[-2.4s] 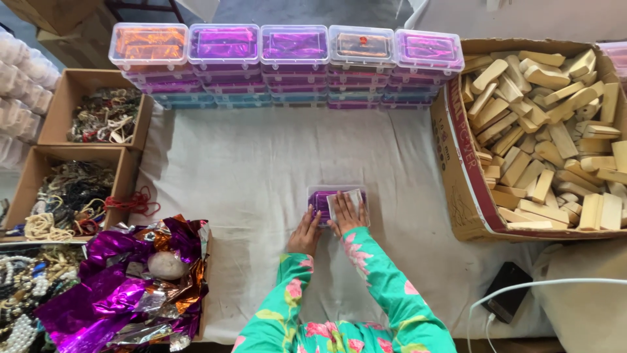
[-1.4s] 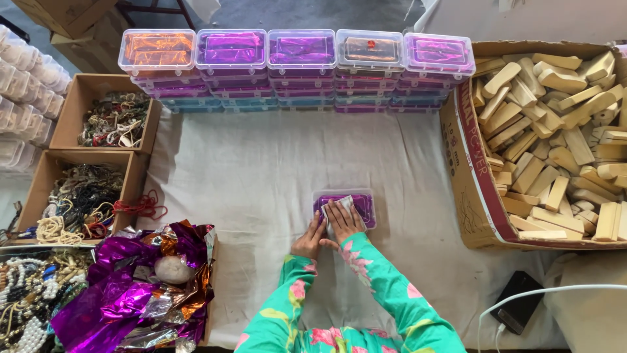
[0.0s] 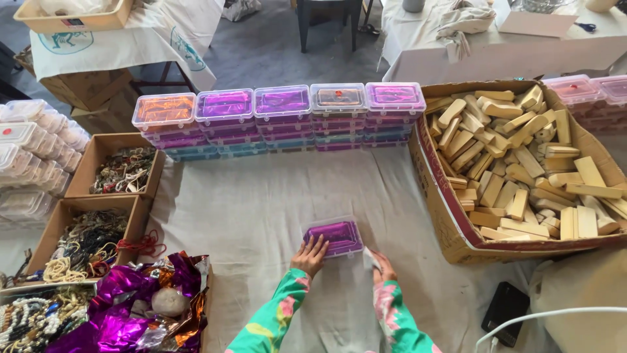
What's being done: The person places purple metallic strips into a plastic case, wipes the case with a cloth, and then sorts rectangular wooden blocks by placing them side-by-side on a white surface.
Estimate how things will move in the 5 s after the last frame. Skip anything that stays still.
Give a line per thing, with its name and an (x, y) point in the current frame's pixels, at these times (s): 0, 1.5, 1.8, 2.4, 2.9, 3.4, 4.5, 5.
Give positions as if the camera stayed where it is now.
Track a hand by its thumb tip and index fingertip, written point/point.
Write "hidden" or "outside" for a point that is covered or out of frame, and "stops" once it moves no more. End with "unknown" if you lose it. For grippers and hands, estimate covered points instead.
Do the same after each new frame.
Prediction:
clear plastic case with purple foil: (332, 238) (372, 191) (401, 87) (399, 84) (403, 85) (404, 86) (398, 80) (398, 80)
small white cloth: (370, 259) (380, 220) (405, 117) (396, 106) (399, 105) (397, 108) (369, 292) (319, 277)
left hand: (322, 258)/(327, 239) (340, 245)/(319, 221) (322, 262)/(317, 246) (322, 267)/(318, 251) (321, 265)/(318, 250) (321, 265)/(318, 250) (321, 279)/(316, 256) (328, 288)/(315, 269)
right hand: (373, 270)/(366, 251) (373, 209)/(374, 198) (409, 108)/(404, 95) (382, 106)/(387, 84) (386, 106)/(390, 89) (388, 106)/(392, 91) (360, 288)/(358, 280) (327, 277)/(316, 272)

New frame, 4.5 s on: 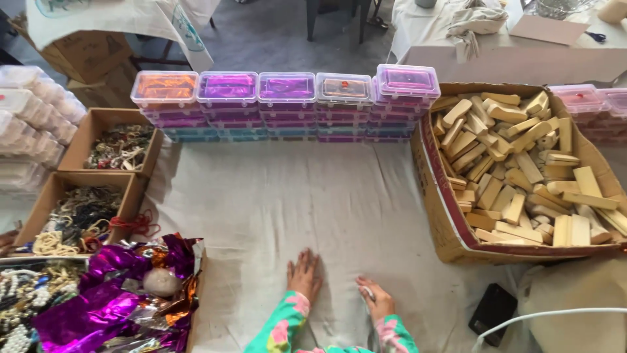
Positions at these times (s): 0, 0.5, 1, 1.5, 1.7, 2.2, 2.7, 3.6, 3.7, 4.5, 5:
small white cloth: (367, 292) (318, 275) (331, 277) (336, 258) (323, 256) (326, 255) (326, 252) (335, 254) (337, 254) (343, 260) (337, 261)
rectangular wooden block: hidden hidden hidden hidden hidden hidden hidden hidden hidden (321, 221) (252, 209)
rectangular wooden block: hidden hidden hidden hidden hidden hidden hidden hidden hidden (358, 209) (333, 227)
left hand: (320, 276)/(315, 253) (327, 286)/(315, 266) (324, 281)/(320, 278) (330, 258)/(329, 256) (321, 251)/(316, 248) (325, 252)/(318, 251) (325, 248)/(318, 249) (332, 251)/(328, 251) (334, 253)/(330, 253) (338, 257)/(334, 254) (339, 258)/(333, 249)
right hand: (359, 288)/(357, 279) (326, 275)/(316, 269) (330, 284)/(338, 266) (366, 253)/(365, 241) (471, 195)/(473, 186) (488, 230)/(509, 220) (474, 212)/(477, 202) (489, 230)/(492, 219) (496, 228)/(496, 219) (347, 215)/(362, 207) (338, 235)/(345, 219)

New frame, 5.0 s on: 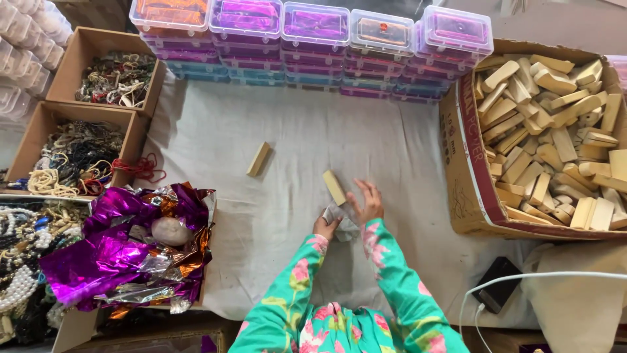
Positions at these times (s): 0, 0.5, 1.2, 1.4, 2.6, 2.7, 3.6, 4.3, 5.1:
small white cloth: (338, 220) (341, 215) (346, 220) (349, 224) (348, 229) (347, 229) (336, 211) (354, 198) (360, 197)
rectangular wooden block: (334, 187) (334, 187) (334, 187) (334, 187) (350, 200) stops
left hand: (341, 217)/(335, 207) (342, 221)/(339, 210) (331, 212)/(334, 213) (328, 196)/(326, 196) (336, 207)/(334, 193) (340, 210)/(331, 197) (334, 216)/(330, 202) (338, 217)/(330, 205) (339, 217)/(331, 204)
right hand: (347, 195)/(356, 180) (343, 234)/(345, 215) (356, 227)/(351, 213) (359, 227)/(351, 218) (358, 229)/(350, 225) (352, 228)/(350, 225) (344, 221)/(334, 208) (352, 209)/(347, 191) (361, 212)/(351, 192)

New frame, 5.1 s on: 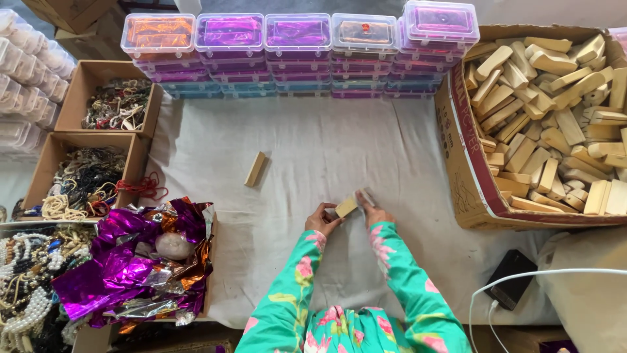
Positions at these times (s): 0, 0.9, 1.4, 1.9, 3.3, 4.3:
small white cloth: (365, 199) (358, 212) (365, 204) (366, 207) (363, 205) (360, 206)

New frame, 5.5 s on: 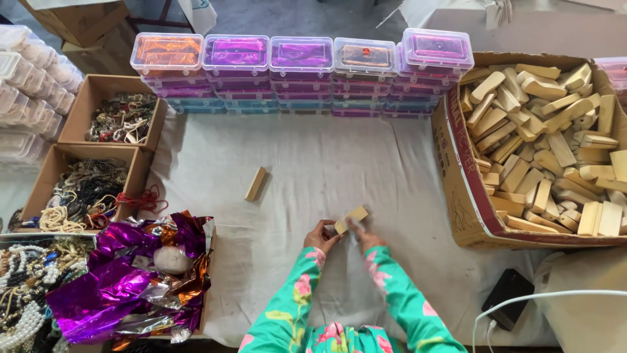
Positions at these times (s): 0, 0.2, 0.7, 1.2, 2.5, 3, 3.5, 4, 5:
small white cloth: (352, 227) (359, 217) (356, 223) (354, 231) (359, 222) (357, 226) (354, 225) (356, 225) (354, 233)
right hand: (361, 237)/(349, 222) (363, 230)/(354, 208) (363, 235)/(353, 214) (365, 240)/(354, 221) (364, 236)/(355, 216) (363, 237)/(353, 217) (359, 236)/(351, 217) (362, 235)/(354, 215) (359, 241)/(349, 223)

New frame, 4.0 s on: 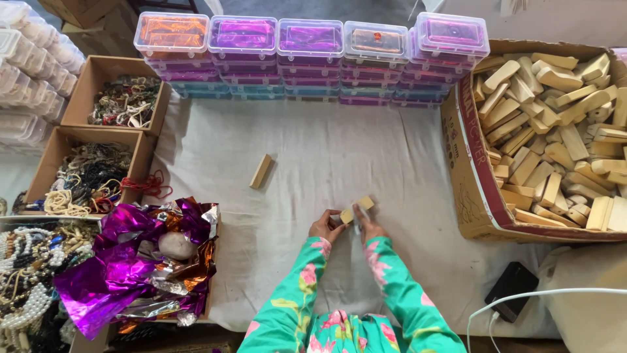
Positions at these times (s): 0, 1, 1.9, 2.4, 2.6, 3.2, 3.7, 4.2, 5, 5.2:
small white cloth: (359, 217) (356, 224) (354, 230) (362, 220) (364, 214) (352, 221) (367, 212) (352, 215) (362, 211) (362, 207)
right hand: (364, 227)/(357, 207) (361, 233)/(352, 214) (362, 237)/(352, 220) (367, 232)/(356, 213) (368, 224)/(356, 204) (362, 229)/(352, 217) (369, 218)/(365, 200) (361, 222)/(353, 202) (361, 221)/(360, 200) (362, 215)/(358, 197)

